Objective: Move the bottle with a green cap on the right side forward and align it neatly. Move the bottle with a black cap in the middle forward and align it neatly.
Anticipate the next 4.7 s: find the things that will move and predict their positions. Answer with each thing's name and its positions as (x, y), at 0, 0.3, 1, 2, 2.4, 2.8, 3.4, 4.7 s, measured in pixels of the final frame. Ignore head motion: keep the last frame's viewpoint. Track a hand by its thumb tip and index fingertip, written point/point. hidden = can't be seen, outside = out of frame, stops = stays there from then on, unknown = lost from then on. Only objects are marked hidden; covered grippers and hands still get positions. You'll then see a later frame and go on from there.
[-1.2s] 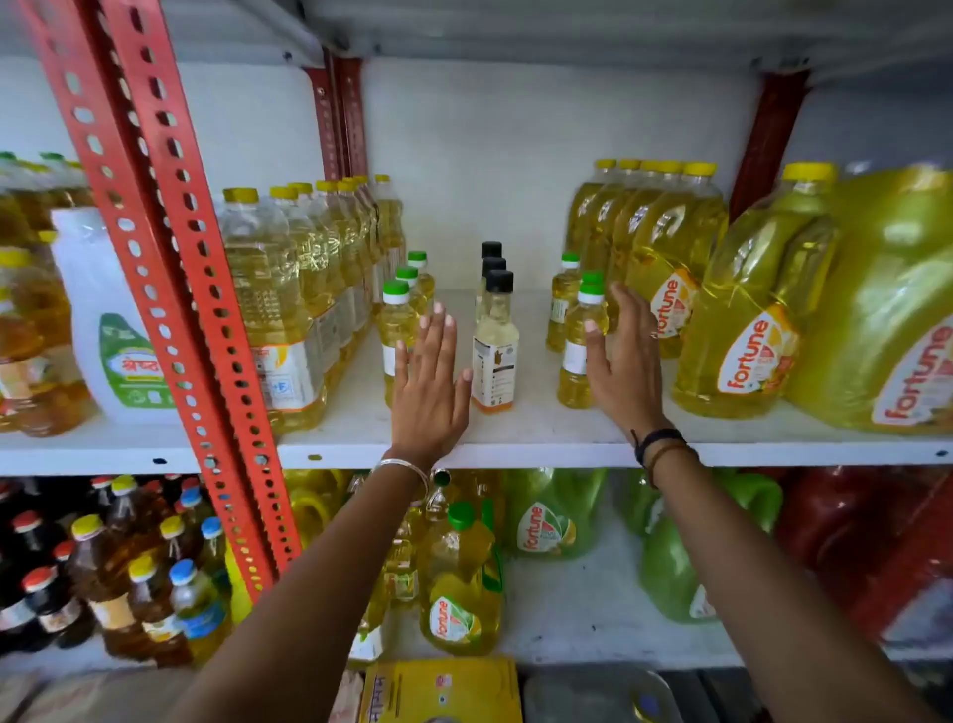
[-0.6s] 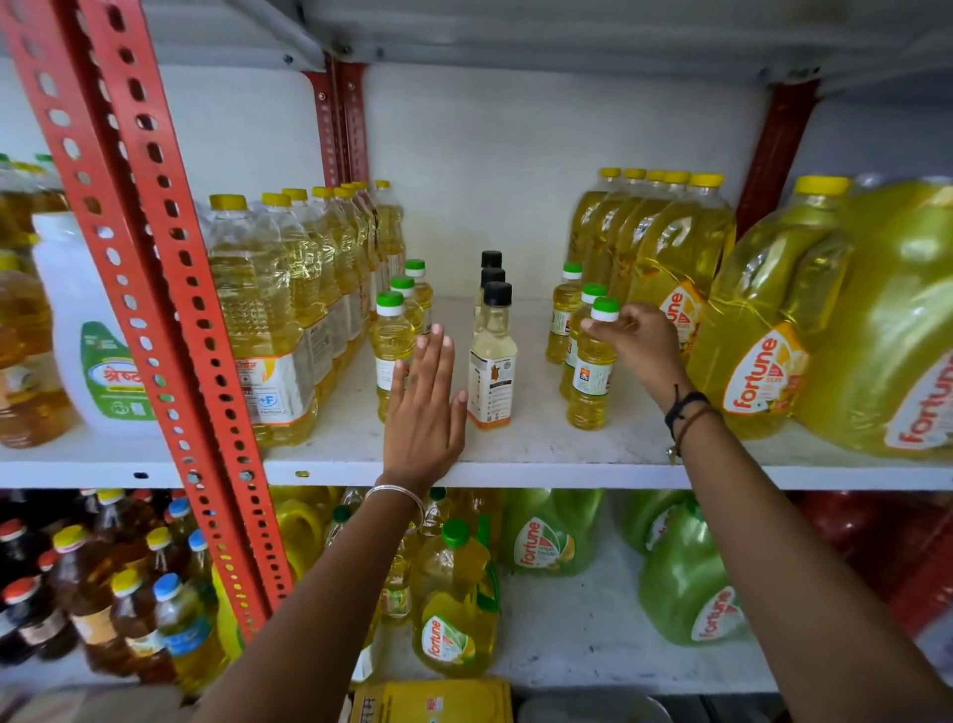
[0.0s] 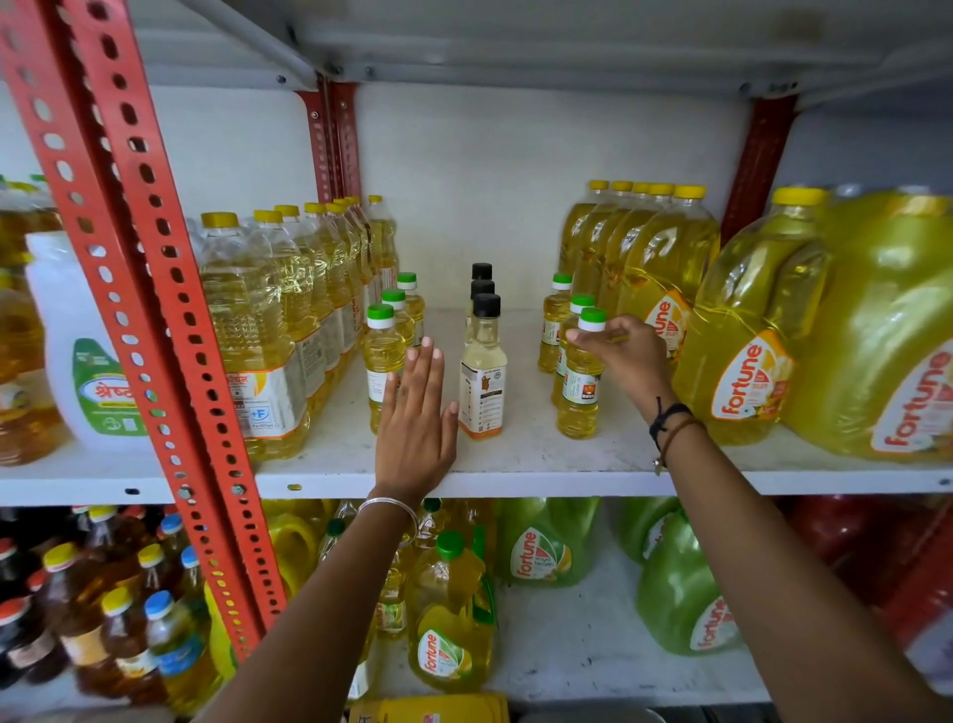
small oil bottle with green cap: (582, 377) (584, 377) (604, 399) stops
left hand: (450, 398)/(432, 347) (450, 398)/(432, 347) (452, 399)/(437, 350) (403, 399)/(384, 347) (405, 400)/(386, 348) (406, 402)/(390, 350) (408, 402)/(391, 351) (384, 395)/(366, 341)
right hand: (567, 331)/(591, 335) (558, 355)/(591, 338) (583, 387)/(609, 353) (480, 330)/(490, 315) (471, 336)/(496, 327) (474, 337)/(491, 332) (472, 344)/(484, 337) (476, 350)/(517, 324)

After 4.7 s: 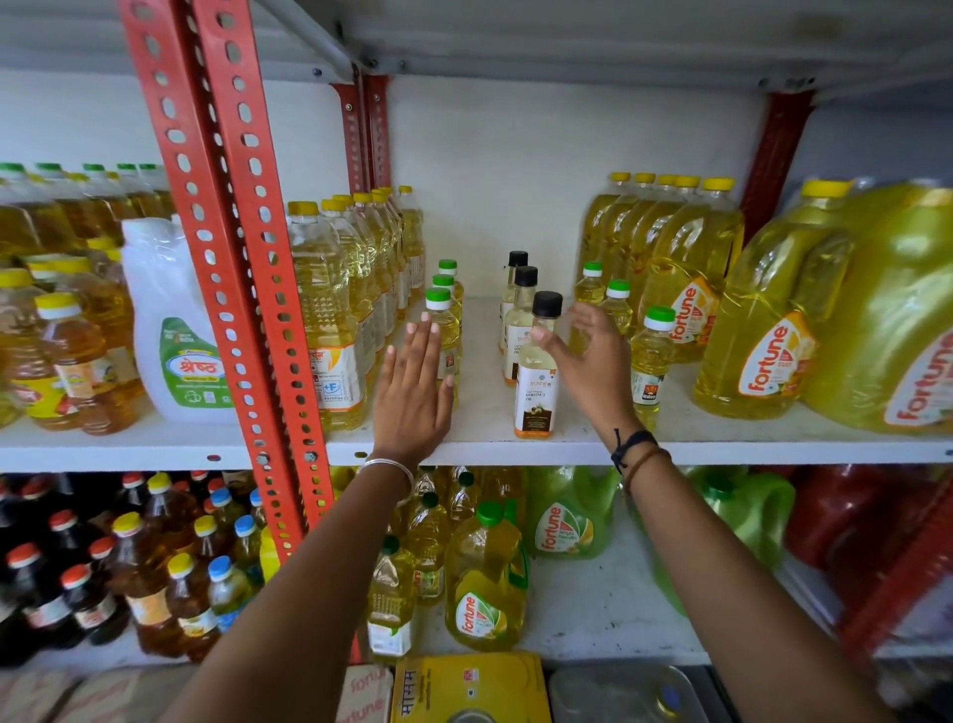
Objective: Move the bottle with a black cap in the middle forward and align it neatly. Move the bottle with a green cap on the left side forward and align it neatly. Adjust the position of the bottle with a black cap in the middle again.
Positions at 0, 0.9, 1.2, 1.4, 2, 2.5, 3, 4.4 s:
small oil bottle with green cap: (441, 347) (437, 355) (435, 356) (430, 358) (430, 366) (431, 374) stops
left hand: (446, 370)/(429, 321) (365, 330)/(350, 274) stops
right hand: (536, 328)/(569, 305) (424, 313)/(441, 304) (422, 314)/(434, 313) (406, 314)/(441, 319) (423, 321)/(433, 317) (421, 325)/(435, 323) (417, 327)/(436, 328) (519, 336)/(549, 325)

